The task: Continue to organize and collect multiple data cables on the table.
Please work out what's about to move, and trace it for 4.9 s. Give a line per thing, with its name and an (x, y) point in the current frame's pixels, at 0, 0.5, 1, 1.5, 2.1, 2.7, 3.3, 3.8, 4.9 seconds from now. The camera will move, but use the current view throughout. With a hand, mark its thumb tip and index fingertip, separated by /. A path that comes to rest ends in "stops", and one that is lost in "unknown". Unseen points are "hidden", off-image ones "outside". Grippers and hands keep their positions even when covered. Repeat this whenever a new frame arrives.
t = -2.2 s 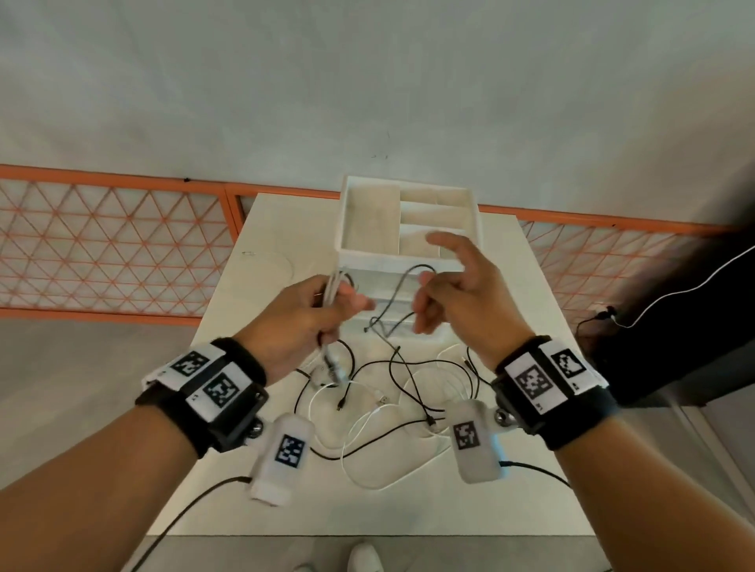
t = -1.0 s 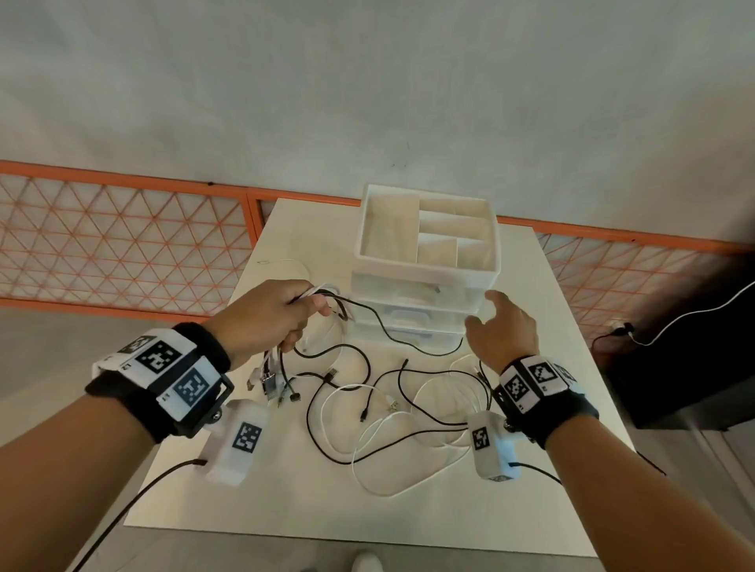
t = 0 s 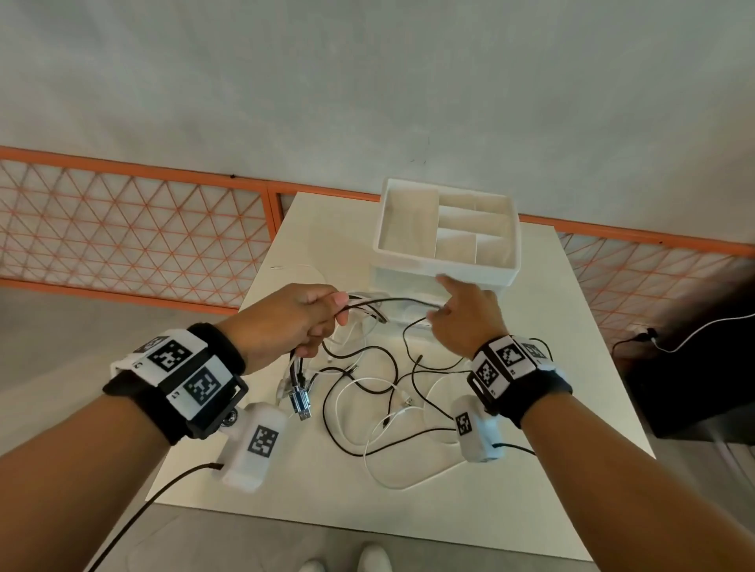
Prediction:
bunch of black and white data cables: (366, 313) (353, 332) (336, 342) (331, 334) (352, 329) (349, 295) (367, 325) (365, 332) (386, 320)
left hand: (346, 293)/(345, 324) (335, 312)/(328, 345) (323, 315)/(319, 338) (336, 310)/(335, 329) (348, 285)/(356, 302) (352, 246)/(346, 235) (385, 285)/(369, 298) (358, 305)/(336, 328) (410, 256)/(394, 308)
right hand: (432, 308)/(427, 279) (393, 323)/(395, 288) (361, 443)/(360, 433) (345, 439)/(345, 431) (391, 313)/(381, 335) (481, 327)/(480, 336) (484, 205)/(476, 211) (535, 178)/(509, 187) (366, 310)/(387, 306)

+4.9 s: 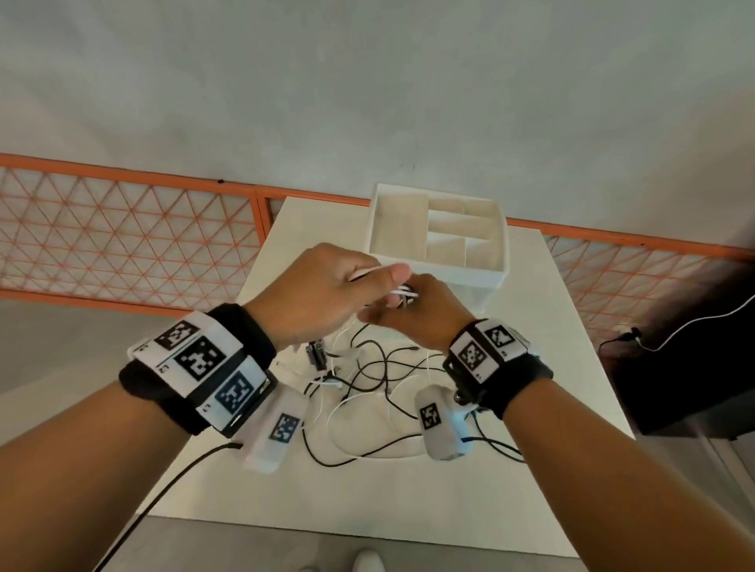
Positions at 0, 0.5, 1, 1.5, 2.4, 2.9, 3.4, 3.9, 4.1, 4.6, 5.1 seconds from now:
bunch of black and white data cables: (377, 324) (369, 332) (352, 339) (359, 345) (371, 335) (343, 338) (335, 334) (361, 347) (354, 340) (369, 343) (374, 344)
left hand: (401, 260)/(386, 312) (307, 351)/(304, 380) (295, 311)/(292, 336) (326, 316)/(320, 338) (338, 290)/(336, 316) (319, 294)/(309, 317) (299, 280)/(302, 296) (353, 314)/(348, 320) (327, 309)/(316, 312) (375, 295)/(369, 322) (316, 360)/(310, 391)
right hand: (358, 314)/(379, 310) (391, 292)/(404, 294) (396, 380)/(400, 353) (398, 458)/(401, 461) (443, 279)/(443, 282) (507, 278)/(491, 276) (510, 282)/(506, 273) (506, 217)/(485, 221) (528, 290)/(515, 283) (361, 347)/(360, 283) (409, 311)/(407, 314)

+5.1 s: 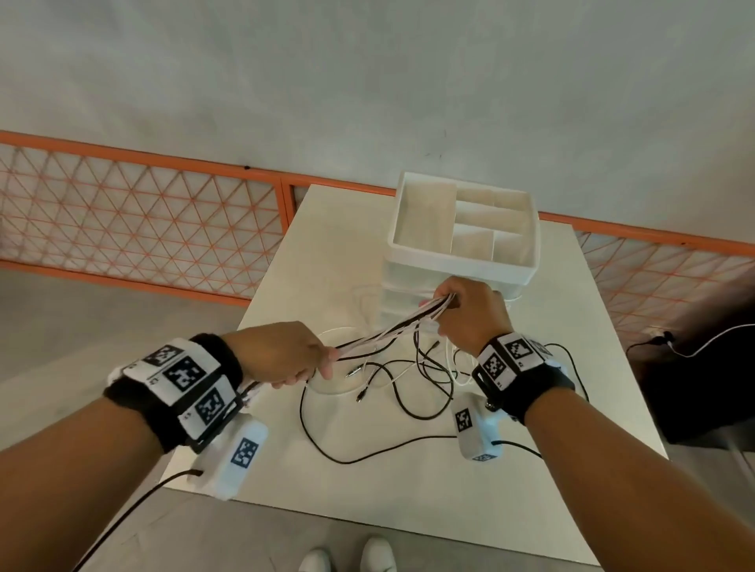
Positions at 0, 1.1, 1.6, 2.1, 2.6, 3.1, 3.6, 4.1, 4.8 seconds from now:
bunch of black and white data cables: (395, 336) (366, 346) (372, 349) (388, 350) (394, 349) (387, 312) (391, 332) (397, 333) (389, 337)
left hand: (337, 350)/(330, 380) (321, 305)/(315, 325) (332, 313)/(323, 334) (370, 313)/(371, 331) (379, 300)/(364, 333) (331, 242)/(323, 274) (341, 262)/(335, 289) (345, 274)/(344, 298) (372, 287)/(373, 305)
right hand: (432, 305)/(430, 307) (414, 441)/(399, 427) (421, 455)/(420, 446) (406, 311)/(410, 328) (487, 238)/(479, 244) (542, 305)/(537, 323) (543, 350)/(535, 312) (536, 417)/(532, 409) (428, 355)/(426, 366)

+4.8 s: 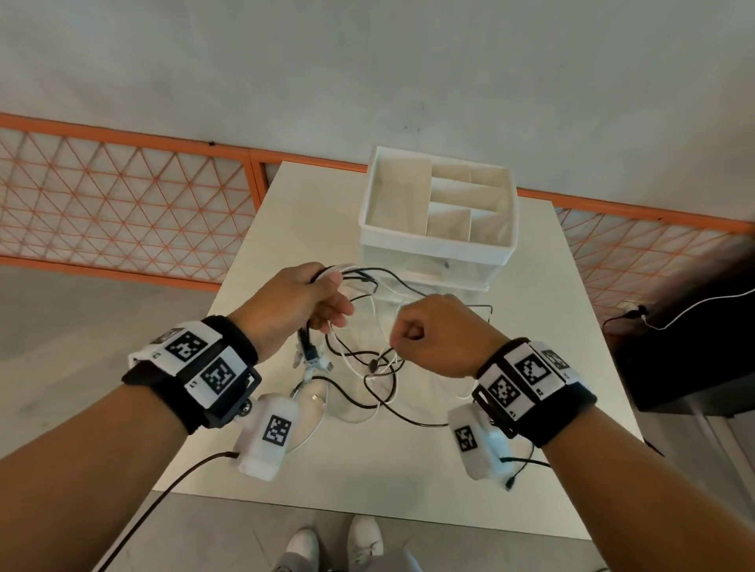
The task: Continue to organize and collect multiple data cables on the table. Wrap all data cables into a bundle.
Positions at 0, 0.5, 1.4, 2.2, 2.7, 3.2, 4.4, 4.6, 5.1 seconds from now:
bunch of black and white data cables: (360, 324) (347, 312) (356, 289) (386, 296) (398, 254) (412, 257) (361, 250) (382, 247) (400, 258)
left hand: (340, 273)/(342, 291) (334, 263)/(324, 288) (348, 224)/(343, 243) (284, 353)/(273, 364) (400, 261)/(394, 272) (412, 248)/(391, 278) (342, 186)/(330, 234) (372, 194)/(366, 240) (378, 201)/(368, 251)
right hand: (402, 342)/(400, 354) (371, 288)/(397, 289) (378, 292)/(396, 209) (465, 238)/(491, 278) (413, 255)/(430, 255) (414, 259)/(410, 249) (406, 315)/(425, 244) (361, 272)/(367, 249) (406, 287)/(411, 289)

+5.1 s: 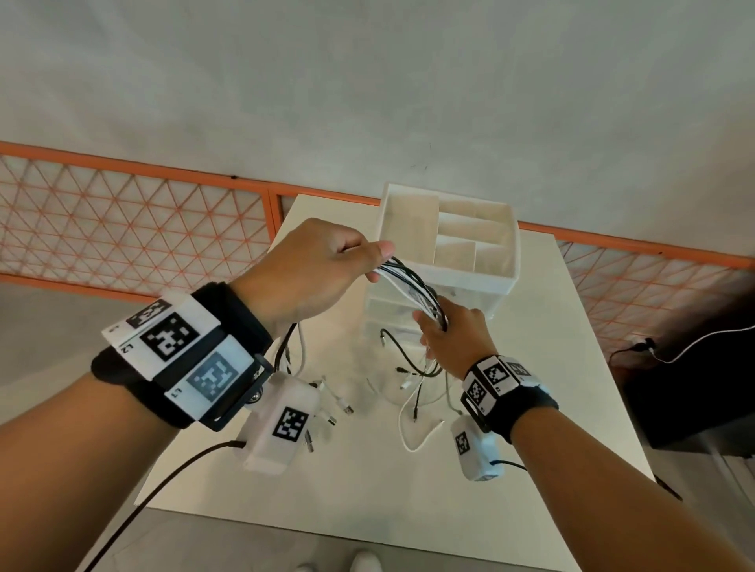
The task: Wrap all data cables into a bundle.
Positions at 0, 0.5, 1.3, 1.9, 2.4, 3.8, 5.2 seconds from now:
bunch of black and white data cables: (410, 285) (399, 265) (399, 266) (417, 293) (415, 270) (421, 297) (456, 293)
left hand: (393, 235)/(384, 278) (362, 208)/(358, 246) (383, 222)/(358, 270) (386, 260)/(381, 295) (376, 205)/(367, 253) (415, 252)/(386, 282) (366, 320)/(354, 343)
right hand: (415, 313)/(419, 316) (432, 323)/(462, 356) (377, 289)/(391, 258) (432, 308)/(448, 330) (468, 342)/(492, 369) (398, 317)/(417, 340) (555, 265)/(552, 254)

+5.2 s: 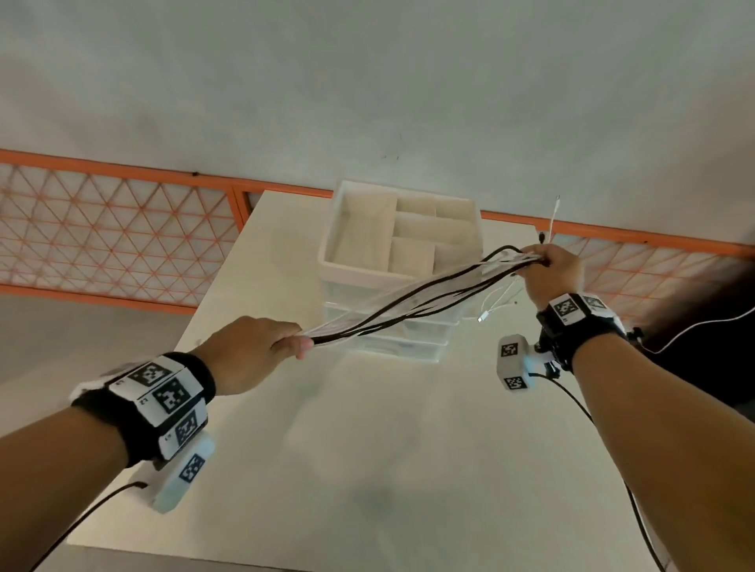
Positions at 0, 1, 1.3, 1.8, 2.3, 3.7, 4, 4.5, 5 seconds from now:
bunch of black and white data cables: (413, 301) (367, 374) (355, 356) (331, 380) (339, 391) (338, 393) (343, 387) (343, 388) (352, 398)
left hand: (309, 337)/(296, 363) (351, 377)/(353, 385) (305, 383)/(295, 396) (312, 393)/(312, 366) (283, 323)/(326, 376) (314, 316)/(328, 347) (328, 323)/(349, 357) (334, 332)/(330, 363) (323, 349)/(334, 373)
right hand: (523, 265)/(520, 253) (356, 393)/(350, 361) (374, 362)/(377, 362) (326, 392)/(319, 375) (354, 400)/(342, 385) (347, 379)/(346, 358) (323, 399)/(338, 366) (340, 394)/(329, 362) (331, 412)/(344, 402)

